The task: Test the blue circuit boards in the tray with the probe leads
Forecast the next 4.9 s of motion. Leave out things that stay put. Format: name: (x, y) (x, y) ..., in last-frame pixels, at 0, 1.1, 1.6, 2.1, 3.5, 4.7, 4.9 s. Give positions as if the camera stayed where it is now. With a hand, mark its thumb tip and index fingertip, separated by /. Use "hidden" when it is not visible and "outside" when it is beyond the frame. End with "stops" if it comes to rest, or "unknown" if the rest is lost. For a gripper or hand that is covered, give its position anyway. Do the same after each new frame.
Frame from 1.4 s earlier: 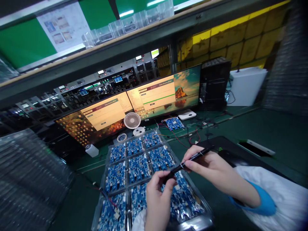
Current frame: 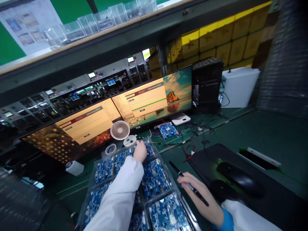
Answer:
black marker pen: (189, 184) (188, 165) (187, 162) (194, 161) (195, 160) (201, 158) (200, 160)
orange and yellow test lead: (154, 143) (157, 147) (166, 174) (178, 183) (166, 165) (163, 168) (163, 168)
red and black power lead: (180, 152) (180, 152) (171, 159) (173, 165) (180, 174) (185, 175) (184, 178)
left hand: (148, 146)/(145, 145) (146, 148)/(152, 144) (152, 183)/(158, 182) (165, 199)/(169, 201) (153, 174)/(156, 173) (175, 202)/(181, 198) (184, 217)/(185, 210)
right hand: (184, 186)/(179, 183) (182, 168)/(180, 162) (182, 162)/(179, 160) (187, 161)/(186, 159) (189, 164)/(183, 160) (194, 162)/(190, 159) (194, 164)/(188, 161)

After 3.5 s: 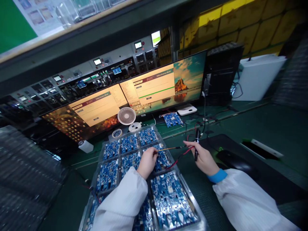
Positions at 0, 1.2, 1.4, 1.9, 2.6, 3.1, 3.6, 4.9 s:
black marker pen: (197, 144) (204, 144) (202, 145) (195, 148) (171, 171) (171, 166) (171, 166) (191, 164)
red and black power lead: (181, 156) (186, 157) (185, 159) (172, 155) (159, 137) (158, 140) (157, 142) (156, 142)
left hand: (156, 155)/(158, 155) (175, 175)/(180, 173) (181, 186)/(183, 182) (147, 156)/(150, 159) (143, 147)/(146, 146) (142, 149)/(143, 148) (142, 151)/(144, 150) outside
right hand: (191, 148)/(185, 145) (196, 146)/(192, 144) (195, 148)/(190, 146) (193, 154)/(188, 152) (171, 179)/(169, 179) (171, 178)/(165, 172) (172, 176)/(162, 167) (187, 169)/(183, 162)

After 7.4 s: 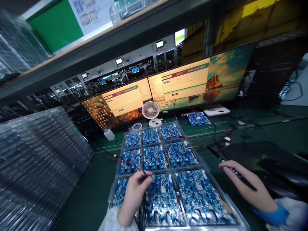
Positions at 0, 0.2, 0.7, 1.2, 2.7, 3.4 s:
multicolored test lead: (136, 167) (141, 152) (147, 148) stops
red and black power lead: (123, 163) (123, 163) (123, 163) (123, 163) (131, 141) (133, 137)
left hand: (151, 176)/(152, 173) (154, 159)/(155, 157) (155, 155)/(157, 155) (156, 157)/(158, 157) (142, 148)/(141, 141) (143, 150)/(140, 138)

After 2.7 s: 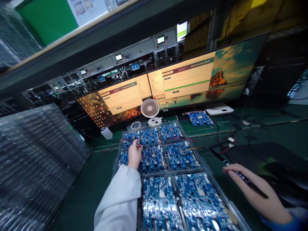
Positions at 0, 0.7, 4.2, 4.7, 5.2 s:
black marker pen: (238, 173) (238, 174) (305, 174) outside outside
black computer mouse with green accents: (288, 177) (288, 177) (291, 175) (294, 175) (297, 177)
right hand: (230, 174)/(225, 170) (228, 175)/(224, 171) (293, 181)/(279, 168) (302, 180)/(288, 168) (306, 180)/(292, 168)

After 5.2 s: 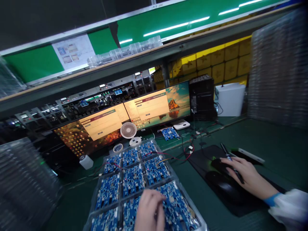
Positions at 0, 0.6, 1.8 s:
left hand: (158, 201)/(167, 201) (154, 167)/(155, 162) (156, 165)/(157, 167)

